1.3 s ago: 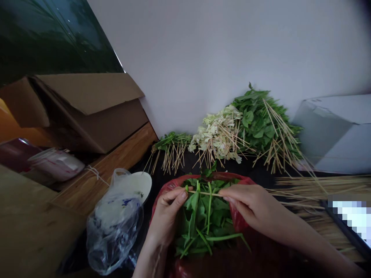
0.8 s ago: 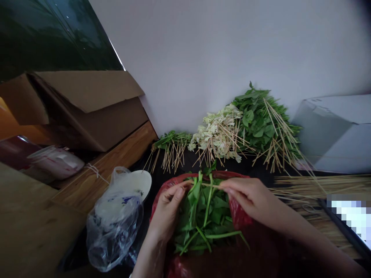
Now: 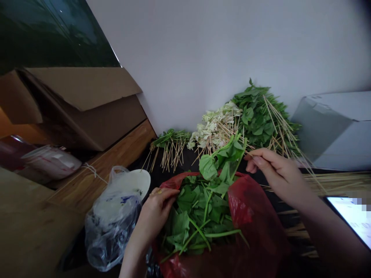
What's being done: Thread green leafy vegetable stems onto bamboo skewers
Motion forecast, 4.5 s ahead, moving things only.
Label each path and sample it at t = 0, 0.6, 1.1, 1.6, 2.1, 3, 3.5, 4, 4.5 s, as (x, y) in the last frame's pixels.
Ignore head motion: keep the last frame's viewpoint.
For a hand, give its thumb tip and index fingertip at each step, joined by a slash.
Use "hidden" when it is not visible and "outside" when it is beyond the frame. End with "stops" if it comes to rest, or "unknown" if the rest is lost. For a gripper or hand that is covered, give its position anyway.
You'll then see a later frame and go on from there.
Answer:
bamboo skewer with leafy greens: (245, 151) (242, 153) (241, 153) (239, 155) (209, 191) (210, 189) (223, 190) (210, 192) (210, 194)
green stem with broad leaves: hidden hidden (174, 176) (174, 187) (182, 198) (181, 196) (176, 198) (184, 203) (185, 204)
left hand: (173, 198)/(182, 193) (173, 201)/(182, 199) (167, 186)/(168, 184) (167, 185)/(164, 188) (179, 183)/(181, 180) (174, 186)/(175, 181) (171, 186)/(171, 182) (183, 191)/(181, 187) (184, 192)/(182, 190)
right hand: (254, 158)/(246, 161) (252, 159)/(243, 162) (252, 160)/(243, 163) (250, 161)/(241, 164) (225, 193)/(217, 200) (228, 190)/(220, 200) (243, 190)/(235, 202) (230, 194)/(227, 208) (233, 199)/(226, 210)

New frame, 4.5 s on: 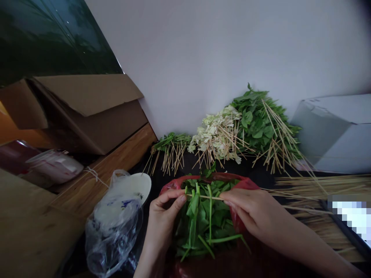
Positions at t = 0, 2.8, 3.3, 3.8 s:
bamboo skewer with leafy greens: (210, 198) (256, 102) (184, 127) (178, 135)
right hand: (234, 203)/(227, 215) (257, 122)/(256, 121) (190, 137)/(192, 136) (183, 146)/(185, 143)

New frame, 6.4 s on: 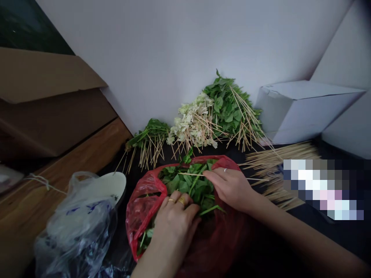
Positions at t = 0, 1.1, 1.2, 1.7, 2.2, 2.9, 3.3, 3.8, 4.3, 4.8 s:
bamboo skewer: (203, 175) (202, 199) (202, 199) (202, 193) (203, 192) (204, 194) (205, 188) (208, 181) (213, 169) (203, 189)
bare green stalk: hidden (170, 193) (138, 186) (167, 200) (168, 199) (172, 199) (181, 193) (186, 183) (196, 170) (182, 196)
short green stalk: hidden hidden hidden hidden hidden (186, 226) (186, 226) (193, 226) (176, 196) (166, 187)
left hand: (196, 215)/(199, 215) (166, 191)/(165, 189) (141, 188)/(140, 186) (166, 197)/(164, 189) (169, 198)/(168, 191) (175, 195)/(173, 194) (175, 193)/(178, 188) (190, 220)/(197, 220) (174, 202)/(177, 200) (167, 193)/(168, 185)
right hand: (212, 178)/(204, 176) (201, 203)/(207, 212) (201, 205)/(207, 216) (215, 195)/(196, 190) (215, 196)/(194, 190) (211, 198)/(193, 194) (211, 191)/(197, 186) (214, 182)/(201, 177) (220, 174)/(210, 168) (213, 191)/(199, 186)

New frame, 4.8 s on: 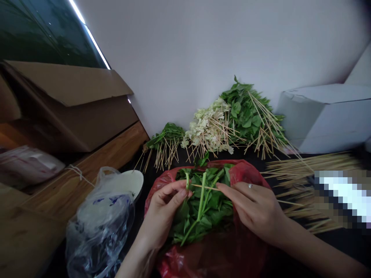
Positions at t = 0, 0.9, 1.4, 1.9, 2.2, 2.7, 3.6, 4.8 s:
bamboo skewer: (224, 191) (224, 198) (235, 169) (233, 171) (228, 180) (227, 183) (226, 186) (227, 191)
bare green stalk: (202, 195) (197, 203) (215, 170) (212, 172) (208, 182) (204, 187) (203, 189) (201, 192)
short green stalk: (187, 184) (193, 200) (211, 171) (209, 170) (204, 184) (200, 188) (200, 190) (198, 193)
long thin green stalk: hidden hidden hidden (199, 190) (193, 195) (193, 194) (187, 199) (191, 200)
left hand: (187, 191)/(187, 183) (198, 196)/(194, 194) (200, 190)/(203, 190) (206, 196)/(208, 195) (198, 186)/(195, 170) (196, 182)/(198, 176) (195, 180)/(197, 191) (204, 183)/(206, 190)
right hand: (235, 194)/(219, 187) (231, 205)/(214, 194) (241, 174)/(228, 168) (239, 175)/(227, 169) (237, 183)/(222, 177) (234, 186)/(220, 180) (231, 188)/(218, 182) (229, 194)/(218, 188)

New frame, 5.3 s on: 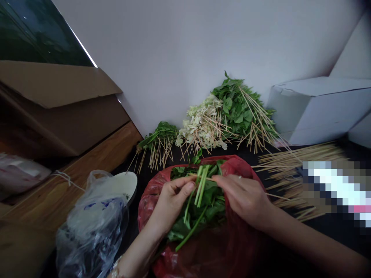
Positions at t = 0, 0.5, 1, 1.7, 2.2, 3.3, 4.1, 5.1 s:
bamboo skewer: (220, 181) (239, 157) (232, 163) (219, 182) (219, 183) (219, 182) (219, 186) (231, 186)
bare green stalk: (202, 187) (227, 157) (219, 165) (202, 188) (202, 187) (202, 187) (200, 191) (214, 206)
short green stalk: (199, 187) (222, 157) (213, 166) (198, 189) (198, 187) (199, 187) (197, 191) hidden
long thin green stalk: (191, 195) (211, 167) (204, 175) (194, 194) (193, 193) (193, 192) (193, 194) hidden
thin leafy green stem: hidden hidden hidden (184, 188) (182, 191) (183, 196) (185, 202) (196, 214)
left hand: (198, 182)/(202, 182) (197, 192)/(208, 184) unknown
right hand: (225, 185)/(213, 179) (240, 159)/(231, 157) (234, 167)/(224, 163) (221, 184)/(210, 181) (221, 185)/(210, 180) (223, 185)/(210, 180) (221, 188)/(209, 183) (231, 193)/(220, 189)

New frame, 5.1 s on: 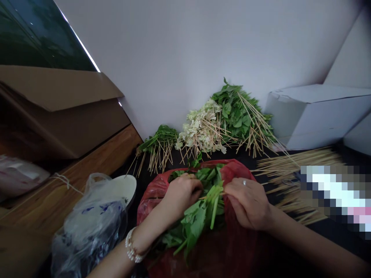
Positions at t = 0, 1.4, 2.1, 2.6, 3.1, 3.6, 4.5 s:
bamboo skewer: (231, 190) (238, 177) (237, 178) (239, 174) (219, 191) stops
bare green stalk: (214, 210) (225, 184) (224, 185) (227, 181) (203, 200) stops
thin leafy green stem: (196, 219) (204, 206) (206, 207) (210, 209) (193, 218) stops
green stem with large dark leaves: hidden (169, 208) (176, 243) (164, 242) (175, 209) (176, 218) (178, 218)
left hand: (201, 191)/(204, 194) (164, 182)/(169, 201) (178, 203)/(183, 206) (178, 213)/(182, 213) (182, 192)/(175, 189) (182, 183)/(181, 178) (182, 188)/(184, 183)
right hand: (231, 197)/(220, 194) (238, 179)/(231, 175) (238, 180)/(230, 176) (240, 178)/(232, 175) (224, 193)/(212, 189) stops

